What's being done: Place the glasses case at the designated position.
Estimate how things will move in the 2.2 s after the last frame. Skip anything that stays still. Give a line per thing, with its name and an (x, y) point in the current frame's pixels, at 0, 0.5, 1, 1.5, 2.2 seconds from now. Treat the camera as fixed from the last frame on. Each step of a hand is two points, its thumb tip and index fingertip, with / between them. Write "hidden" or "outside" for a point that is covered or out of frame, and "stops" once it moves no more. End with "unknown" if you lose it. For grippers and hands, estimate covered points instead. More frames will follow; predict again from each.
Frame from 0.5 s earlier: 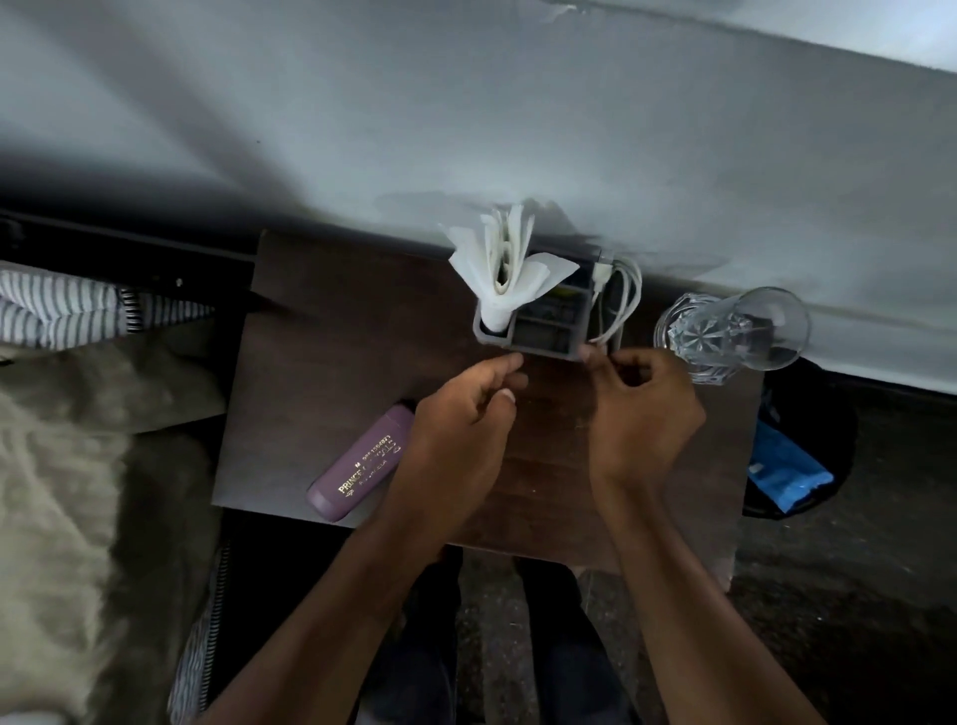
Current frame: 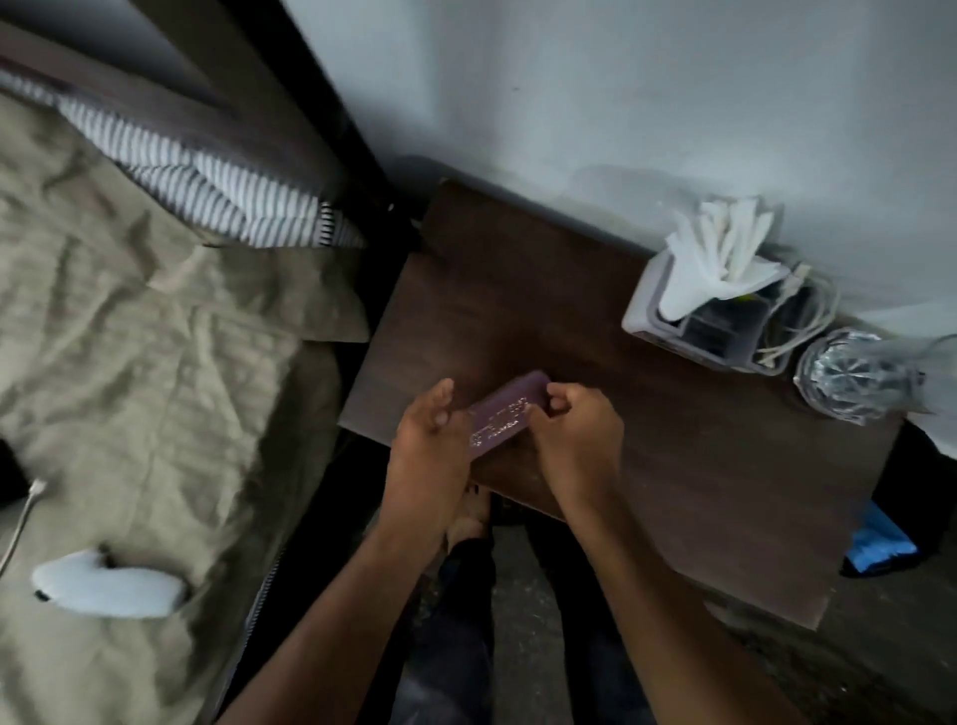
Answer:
purple glasses case: (501, 414) (481, 425) (486, 381) (530, 256) (544, 251)
left hand: (462, 411)/(453, 381) (454, 481)/(459, 486) (444, 421)/(450, 412) (486, 278)/(478, 237) (507, 277)/(483, 234)
right hand: (530, 403)/(547, 383) (492, 397)/(534, 354) (530, 353)/(562, 342) (553, 305)/(593, 284) (560, 309)/(605, 281)

